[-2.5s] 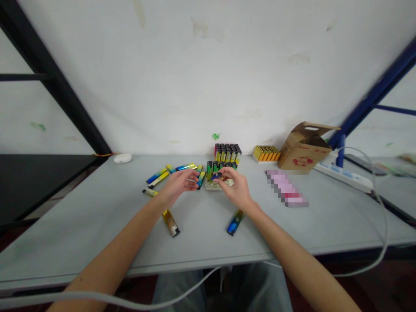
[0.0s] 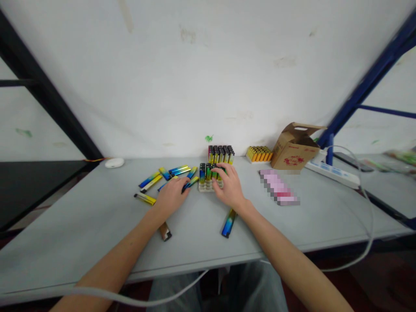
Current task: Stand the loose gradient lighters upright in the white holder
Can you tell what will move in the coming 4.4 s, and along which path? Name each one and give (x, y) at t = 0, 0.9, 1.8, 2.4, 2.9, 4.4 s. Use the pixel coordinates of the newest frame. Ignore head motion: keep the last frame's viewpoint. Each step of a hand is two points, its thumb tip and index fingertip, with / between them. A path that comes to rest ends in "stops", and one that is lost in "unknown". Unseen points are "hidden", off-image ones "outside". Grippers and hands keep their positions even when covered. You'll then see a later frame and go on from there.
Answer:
blue-yellow gradient lighter: (191, 183) (198, 187) (213, 180) (216, 178) (217, 177) (224, 177)
left hand: (188, 188)/(190, 183) (199, 185)/(191, 170) (183, 173)/(189, 172) (186, 174)/(186, 182) (187, 176)/(187, 182) (189, 179)/(190, 183)
right hand: (215, 179)/(211, 172) (197, 200)/(196, 193) (207, 187)/(201, 178) (214, 171)/(205, 175) (210, 178)/(213, 180) (223, 167)/(225, 182)

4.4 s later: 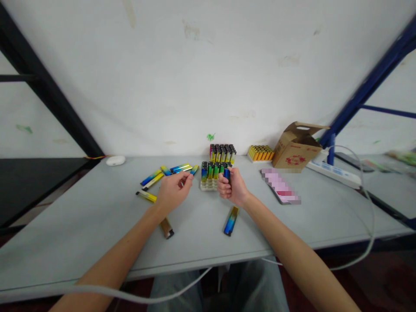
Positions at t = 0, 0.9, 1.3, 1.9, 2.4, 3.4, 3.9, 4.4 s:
blue-yellow gradient lighter: (226, 175) (223, 178) (224, 177) (219, 179) (221, 170) (212, 173) stops
blue-yellow gradient lighter: (194, 171) (194, 171) (194, 171) (194, 171) (194, 171) (194, 171) (194, 172) (189, 183)
left hand: (192, 177)/(192, 181) (192, 177)/(192, 180) (193, 177)/(192, 182) (192, 177)/(192, 181) (192, 177)/(193, 181) (189, 178)/(190, 178) (194, 185)/(194, 173) (193, 185)/(192, 178)
right hand: (225, 166)/(228, 180) (221, 168)/(224, 183) (223, 170)/(219, 178) (215, 173)/(209, 174) (219, 173)/(214, 166) (213, 178)/(213, 170) (218, 177)/(212, 168) (220, 177)/(216, 166)

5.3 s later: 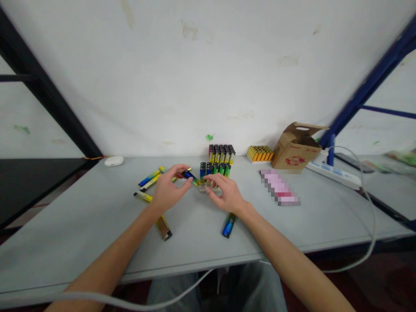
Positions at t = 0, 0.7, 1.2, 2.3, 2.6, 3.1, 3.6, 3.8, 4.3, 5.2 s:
blue-yellow gradient lighter: (193, 179) (210, 179) (221, 175) (225, 174) (226, 176) (225, 176) (223, 178) (222, 178) (218, 179) (218, 174)
left hand: (191, 178)/(189, 169) (198, 184)/(196, 174) (186, 172)/(190, 178) (190, 174)/(192, 185) stops
right hand: (207, 190)/(203, 180) (207, 184)/(204, 180) (224, 165)/(219, 177) (228, 162)/(227, 181) (226, 164)/(229, 182) (224, 167)/(226, 181) (222, 168)/(224, 183) (221, 167)/(223, 183) (217, 174)/(213, 175) (215, 176)/(214, 173)

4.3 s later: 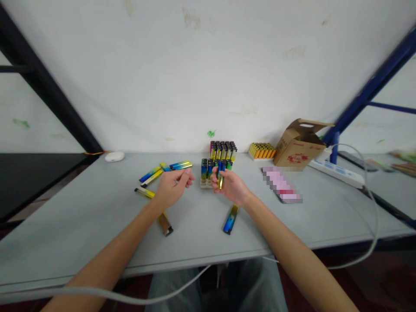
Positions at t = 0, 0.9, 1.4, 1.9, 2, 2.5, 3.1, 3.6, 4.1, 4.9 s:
blue-yellow gradient lighter: (220, 176) (218, 170) (218, 172) (217, 170) (216, 169) (212, 169) stops
blue-yellow gradient lighter: (230, 220) (230, 220) (230, 220) (230, 220) (230, 220) (230, 220) (230, 220) (230, 220) (217, 201) (230, 170)
left hand: (190, 170)/(193, 181) (190, 171)/(191, 180) (200, 186)/(204, 183) (201, 192)/(206, 187) (201, 191)/(206, 187) (199, 189)/(204, 186) (198, 187)/(197, 189) stops
right hand: (218, 171)/(214, 171) (216, 173)/(215, 170) (217, 176)/(216, 172) (218, 174)/(218, 167) (218, 173)/(217, 167) (222, 170)/(219, 165) (220, 205)/(211, 204) (232, 228)/(220, 214) (215, 205)/(218, 202) (223, 172)/(223, 169)

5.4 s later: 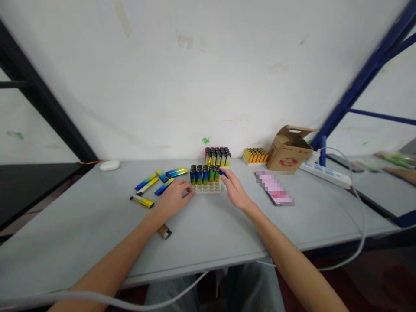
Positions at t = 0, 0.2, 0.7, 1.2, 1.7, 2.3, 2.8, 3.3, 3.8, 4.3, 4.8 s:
blue-yellow gradient lighter: (223, 174) (221, 175) (225, 162) (227, 172) (223, 176) (219, 178) (218, 178) (215, 179) stops
right hand: (220, 176)/(216, 171) (217, 178)/(216, 175) (225, 154)/(220, 163) (226, 162)/(227, 176) (222, 167)/(222, 177) (220, 168)/(218, 180) (215, 171)/(211, 174) (213, 171)/(207, 175) (213, 177)/(211, 174) stops

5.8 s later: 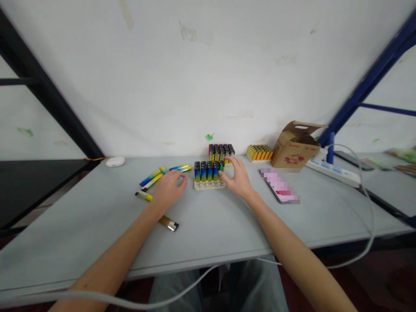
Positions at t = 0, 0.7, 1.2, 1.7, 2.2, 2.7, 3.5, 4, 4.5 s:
blue-yellow gradient lighter: (173, 179) (183, 175) (197, 179) (201, 180) (203, 184) (216, 175) (225, 173) (228, 173) (229, 174)
left hand: (185, 178)/(185, 179) (181, 178)/(181, 171) (197, 184)/(198, 171) (199, 183)/(196, 168) (200, 186)/(200, 170) (190, 178)/(192, 169) (192, 181)/(196, 182) stops
right hand: (221, 172)/(223, 159) (228, 169)/(226, 161) (211, 183)/(207, 172) (210, 181)/(207, 177) (205, 189)/(202, 185) (216, 186)/(214, 182) (228, 163)/(226, 178) (229, 158)/(231, 179) (228, 162)/(231, 179)

